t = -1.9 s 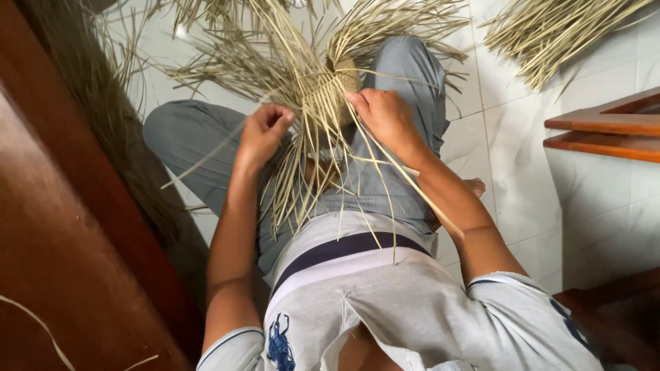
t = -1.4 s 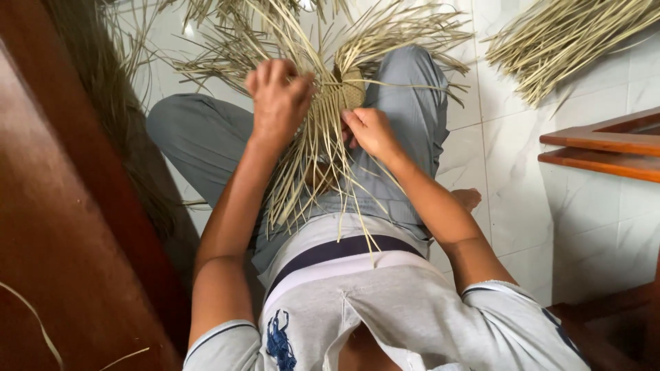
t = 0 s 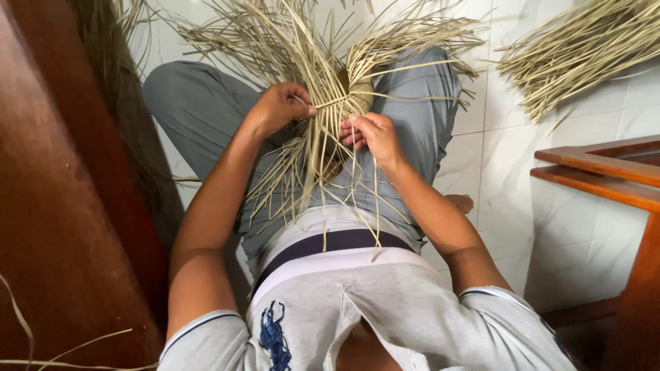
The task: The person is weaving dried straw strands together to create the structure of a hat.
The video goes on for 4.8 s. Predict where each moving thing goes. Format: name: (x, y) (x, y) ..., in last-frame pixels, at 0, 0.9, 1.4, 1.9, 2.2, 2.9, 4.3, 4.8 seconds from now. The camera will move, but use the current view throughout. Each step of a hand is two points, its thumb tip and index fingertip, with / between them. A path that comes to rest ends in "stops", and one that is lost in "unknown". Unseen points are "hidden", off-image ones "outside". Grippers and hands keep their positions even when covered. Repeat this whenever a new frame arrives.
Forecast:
left hand: (313, 114)/(312, 102) (311, 118)/(312, 112) (330, 92)/(327, 90) (200, 31)/(212, 26) outside (310, 101)/(304, 96) (324, 122)/(327, 118) (313, 106)/(315, 103)
right hand: (353, 115)/(346, 123) (350, 89)/(346, 90) (343, 87)/(348, 89) (346, 92)/(349, 94) (349, 92)/(349, 94) (359, 98)/(358, 106) (342, 121)/(341, 128) (345, 105)/(345, 87)

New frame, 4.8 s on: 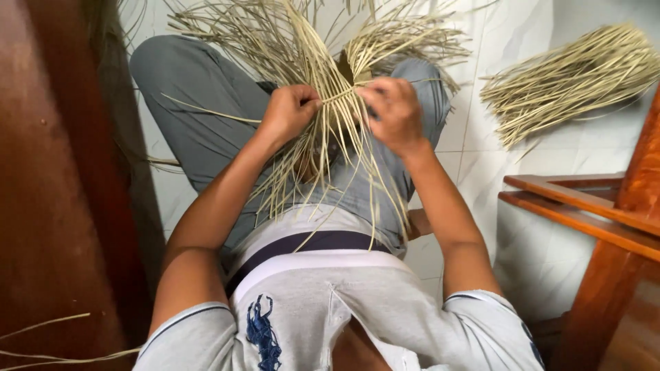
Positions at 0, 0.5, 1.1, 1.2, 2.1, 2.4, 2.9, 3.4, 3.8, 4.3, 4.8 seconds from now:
right hand: (354, 109)/(356, 92) (323, 84)/(330, 84) (324, 89)/(327, 83) (326, 100)/(327, 91) (330, 106)/(333, 106) (331, 92)/(332, 90) (334, 85)/(335, 87) (330, 113)/(334, 112) (337, 96)/(336, 95) (335, 80)/(334, 89) (332, 111)/(334, 112)

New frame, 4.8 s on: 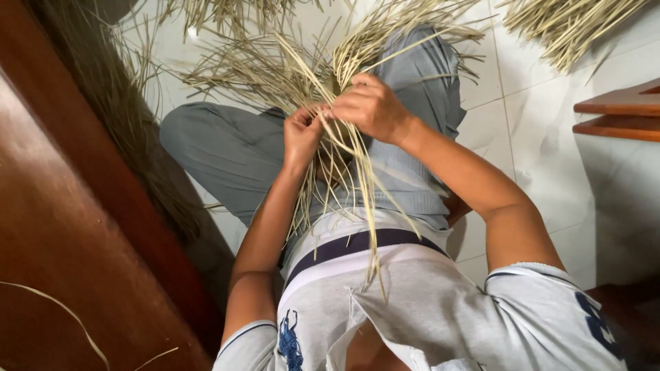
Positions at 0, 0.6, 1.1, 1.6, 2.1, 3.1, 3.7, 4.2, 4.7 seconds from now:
right hand: (331, 114)/(334, 113) (333, 108)/(334, 105) (337, 116)/(339, 119) (326, 89)/(336, 92) (340, 104)/(339, 108) (334, 112)/(342, 112) (342, 104)/(339, 103) (332, 66)/(343, 81) (344, 110)/(354, 111)

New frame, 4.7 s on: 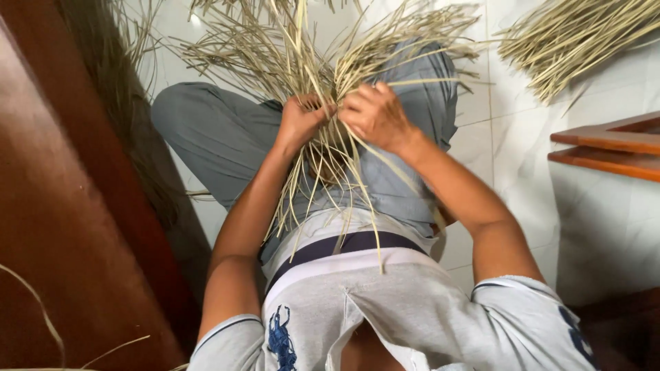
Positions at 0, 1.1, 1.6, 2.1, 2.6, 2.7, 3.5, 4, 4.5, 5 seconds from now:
partly woven straw hat: (334, 105) (333, 89) (340, 87) (335, 89) (339, 83) (339, 84) (341, 89) (350, 90) (335, 76) (334, 81)
left hand: (335, 109)/(328, 111) (342, 92)/(335, 82) (348, 88)/(344, 78) (348, 92)/(342, 82) (338, 87)/(337, 86) (339, 88)/(338, 84) (345, 79)/(336, 102) (350, 78)/(341, 81) (282, 114)/(284, 117) (311, 89)/(309, 89)
right hand: (340, 112)/(350, 113) (355, 79)/(351, 76) (350, 89)/(353, 86) (350, 94)/(341, 81) (371, 54)/(373, 57) (374, 53)/(379, 55) (365, 76)/(366, 86) (284, 152)/(285, 148) (356, 84)/(355, 106) (358, 94)/(351, 104)

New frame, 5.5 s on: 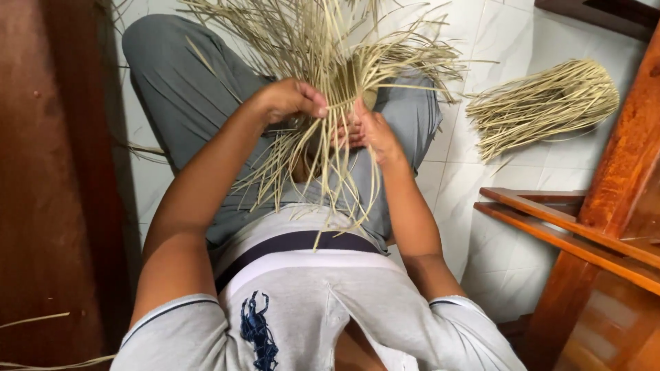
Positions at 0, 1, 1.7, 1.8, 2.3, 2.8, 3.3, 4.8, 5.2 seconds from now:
partly woven straw hat: (342, 103) (335, 93) (333, 91) (332, 90) (331, 93) (331, 102) (328, 95) (325, 104) (325, 100)
left hand: (324, 115)/(326, 104) (319, 95)/(319, 96) (316, 89)/(318, 88) (312, 85)/(321, 84) (324, 86)/(327, 90) (316, 98)/(319, 94) (311, 91)/(313, 89) (313, 102)/(312, 93) (315, 95)/(315, 93)
right hand: (355, 99)/(343, 120) (333, 76)/(331, 70) (324, 81)/(334, 78) (328, 79)/(334, 78) (330, 84)/(335, 80) (326, 69)/(337, 72) (330, 94)/(329, 103) (326, 90)/(333, 91) (338, 86)/(330, 97)

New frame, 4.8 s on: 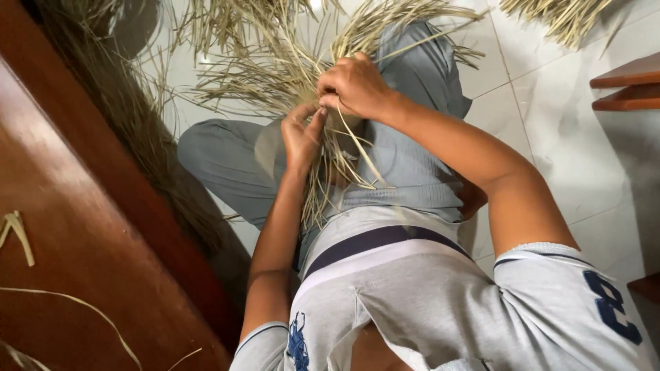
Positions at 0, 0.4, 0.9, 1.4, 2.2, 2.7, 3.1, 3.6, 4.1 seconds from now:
left hand: (322, 114)/(319, 107) (318, 108)/(319, 106) (312, 111)/(316, 111) (319, 110)/(321, 110) (321, 110)/(320, 101) (316, 108)/(316, 102) (319, 109)/(319, 104) (338, 116)/(332, 103) (339, 114)/(335, 120)
right hand: (322, 100)/(327, 96) (323, 92)/(325, 104) (321, 103)/(328, 102) (329, 100)/(327, 98) (320, 91)/(328, 99) (328, 100)/(334, 108) (322, 100)/(329, 96) (315, 71)/(326, 78) (316, 88)/(316, 96)

